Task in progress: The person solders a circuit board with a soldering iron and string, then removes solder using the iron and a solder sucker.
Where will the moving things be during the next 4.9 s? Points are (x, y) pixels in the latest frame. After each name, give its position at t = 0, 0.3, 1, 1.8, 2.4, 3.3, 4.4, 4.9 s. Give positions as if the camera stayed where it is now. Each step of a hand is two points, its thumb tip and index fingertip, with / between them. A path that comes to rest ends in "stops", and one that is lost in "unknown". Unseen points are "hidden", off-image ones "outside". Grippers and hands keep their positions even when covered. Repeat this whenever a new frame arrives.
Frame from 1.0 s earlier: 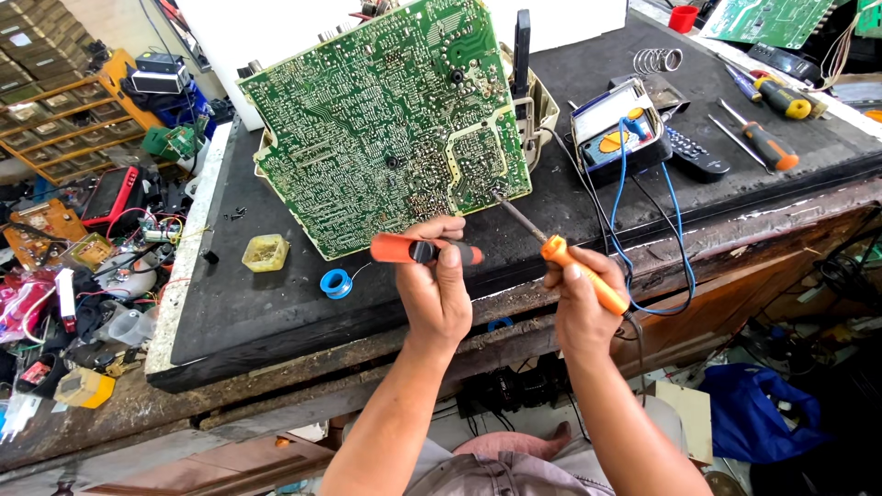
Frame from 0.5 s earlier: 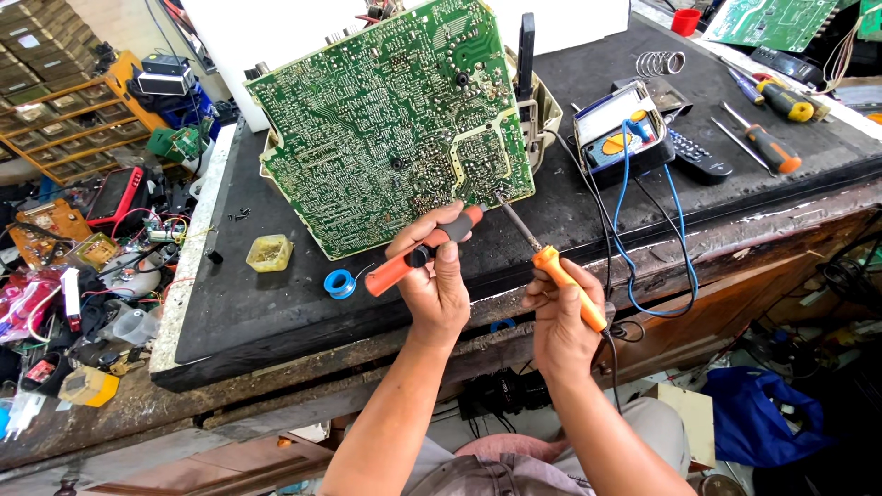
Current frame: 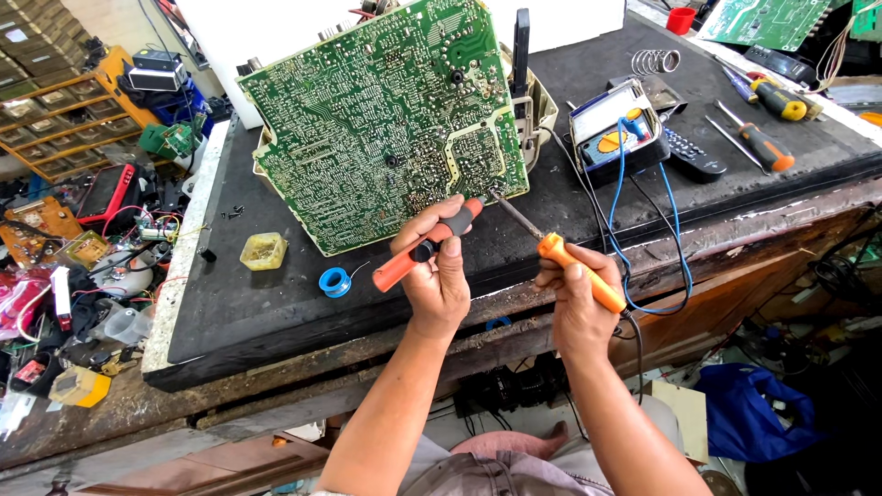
orange-handled soldering iron: (558, 252) (568, 242) (566, 245) (627, 265) (577, 249) (570, 246) (574, 237) (573, 239)
red and black solder sucker: (429, 245) (430, 246) (434, 247) (490, 263) (450, 280) (429, 250) (444, 246) (453, 245)
left hand: (454, 236)/(438, 219) (455, 237)/(439, 219) (456, 241)/(438, 222) (522, 253)/(514, 227) (453, 274)/(481, 301) (456, 239)/(446, 220) (462, 241)/(444, 225) (473, 238)/(453, 222)
right hand: (578, 266)/(576, 248) (585, 250)/(583, 236) (583, 251)/(582, 240) (670, 284)/(648, 267) (588, 266)/(593, 249) (577, 259)/(586, 246) (581, 248)/(590, 233) (577, 253)/(588, 238)

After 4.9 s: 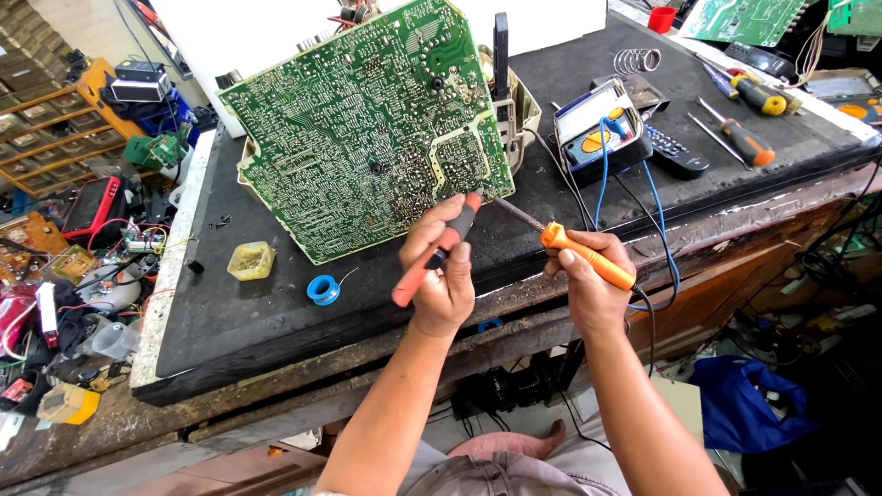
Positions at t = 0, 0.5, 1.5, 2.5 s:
orange-handled soldering iron: (560, 240) (611, 261) (601, 259) (580, 248)
red and black solder sucker: (437, 251) (461, 314) (235, 290) (236, 297)
left hand: (458, 242)/(437, 228) (485, 327)/(475, 283) (273, 295)/(261, 287) (474, 207)/(476, 202)
right hand: (564, 253)/(575, 237) (627, 276)/(628, 261) (615, 276)/(619, 258) (594, 263)/(597, 248)

